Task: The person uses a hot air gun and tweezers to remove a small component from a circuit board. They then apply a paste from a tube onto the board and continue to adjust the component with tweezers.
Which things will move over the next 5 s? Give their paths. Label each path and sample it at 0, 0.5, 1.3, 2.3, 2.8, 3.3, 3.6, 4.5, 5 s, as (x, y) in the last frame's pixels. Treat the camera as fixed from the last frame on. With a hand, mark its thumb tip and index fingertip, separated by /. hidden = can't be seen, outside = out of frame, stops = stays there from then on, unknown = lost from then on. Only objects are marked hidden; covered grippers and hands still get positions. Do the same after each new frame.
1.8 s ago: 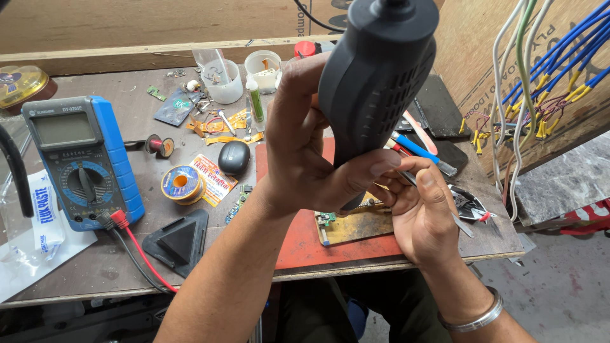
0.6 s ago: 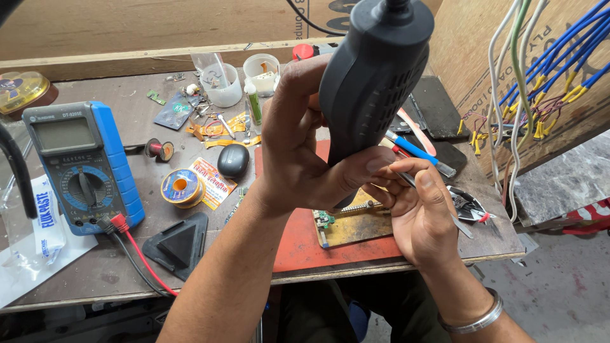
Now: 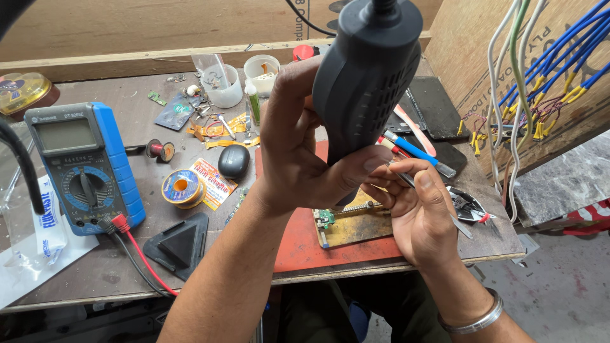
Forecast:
dark grey hot air gun: (363, 93) (368, 92) (365, 91) (370, 97) (382, 107) (378, 105) (381, 104) (370, 101) (369, 98)
left hand: (384, 159)/(343, 72) (384, 157)/(344, 70) (382, 158)/(342, 74) (386, 161)/(348, 70) (392, 175)/(356, 78) (394, 168)/(349, 81) (396, 165)/(354, 79) (386, 169)/(344, 82) (384, 162)/(344, 69)

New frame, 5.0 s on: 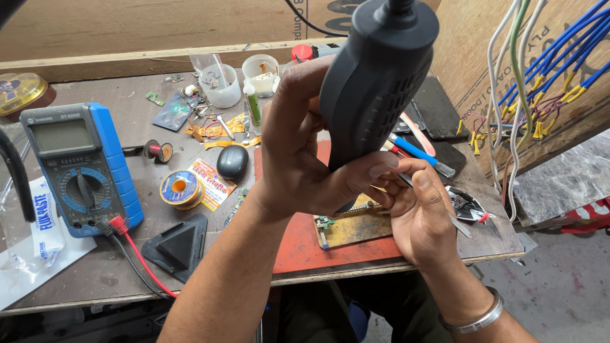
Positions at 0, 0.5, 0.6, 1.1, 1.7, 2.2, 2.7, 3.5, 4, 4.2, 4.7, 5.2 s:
dark grey hot air gun: (374, 98) (369, 99) (367, 99) (366, 92) (365, 91) (367, 88) (357, 87) (330, 83) (350, 86) (352, 86) (364, 93) (363, 91)
metal tweezers: (426, 193) (427, 194) (427, 194) (427, 193) (426, 192) (426, 193) (428, 196) (402, 256) (389, 262) stops
left hand: (389, 163)/(349, 69) (387, 167)/(345, 78) (386, 167)/(342, 78) (386, 161)/(340, 73) (387, 159)/(342, 72) (385, 154)/(342, 68) (381, 153)/(335, 68) (369, 153)/(336, 84) (380, 157)/(323, 67) (381, 158)/(325, 68) (386, 162)/(339, 71) (389, 160)/(337, 72)
right hand: (423, 175)/(391, 168) (424, 174)/(395, 168) (424, 175)/(396, 168) (425, 174)/(396, 170) (425, 175)/(396, 170) (422, 175)/(393, 170) (428, 178)/(396, 170) (376, 246)/(367, 234) (367, 254)/(370, 241) stops

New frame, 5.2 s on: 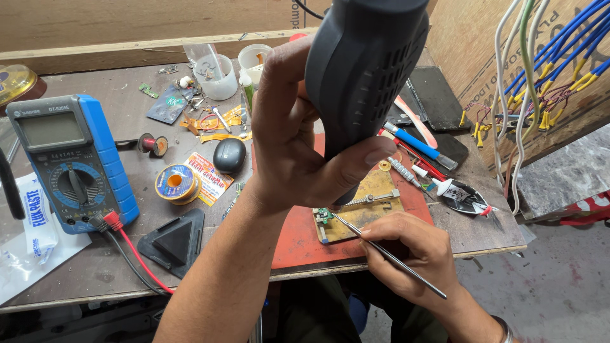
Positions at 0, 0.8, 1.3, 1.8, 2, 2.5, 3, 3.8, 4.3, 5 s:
dark grey hot air gun: (363, 78) (366, 83) (366, 84) (368, 84) (366, 84) (366, 84) (364, 83) (361, 80) (346, 77) (359, 74)
left hand: (390, 151)/(336, 59) (390, 154)/(338, 62) (391, 154)/(338, 62) (391, 153)/(340, 64) (389, 153)/(338, 64) (388, 153)/(337, 63) (388, 153)/(335, 61) (384, 150)/(334, 62) (377, 148)/(316, 53) (386, 140)/(331, 51)

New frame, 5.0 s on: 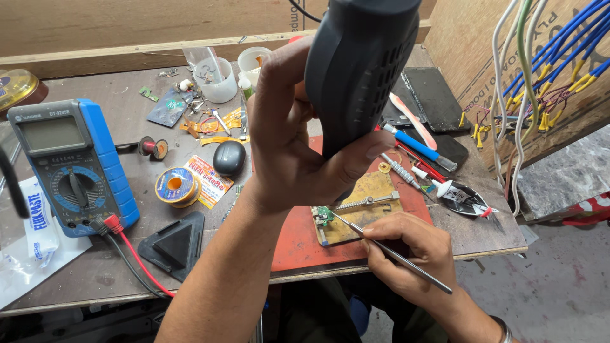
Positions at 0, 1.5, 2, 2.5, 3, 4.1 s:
dark grey hot air gun: (359, 76) (359, 78) (365, 85) (370, 87) (359, 82) (351, 81)
left hand: (386, 142)/(331, 54) (387, 146)/(332, 60) (391, 152)/(338, 64) (391, 156)/(342, 69) (386, 151)/(333, 61) (378, 152)/(321, 61)

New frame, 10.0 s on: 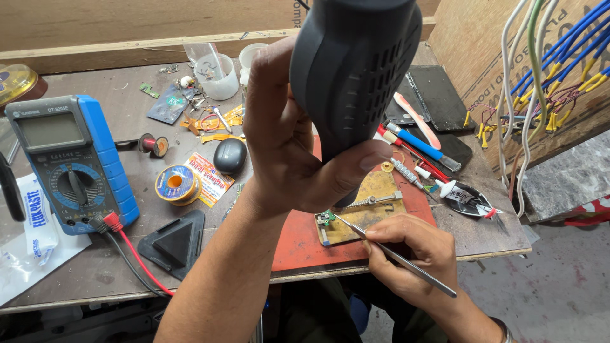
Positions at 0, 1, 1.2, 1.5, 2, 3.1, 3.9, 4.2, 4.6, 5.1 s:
dark grey hot air gun: (354, 79) (354, 82) (350, 82) (354, 82) (356, 83) (361, 81) (363, 85) (361, 84) (363, 83) (368, 84)

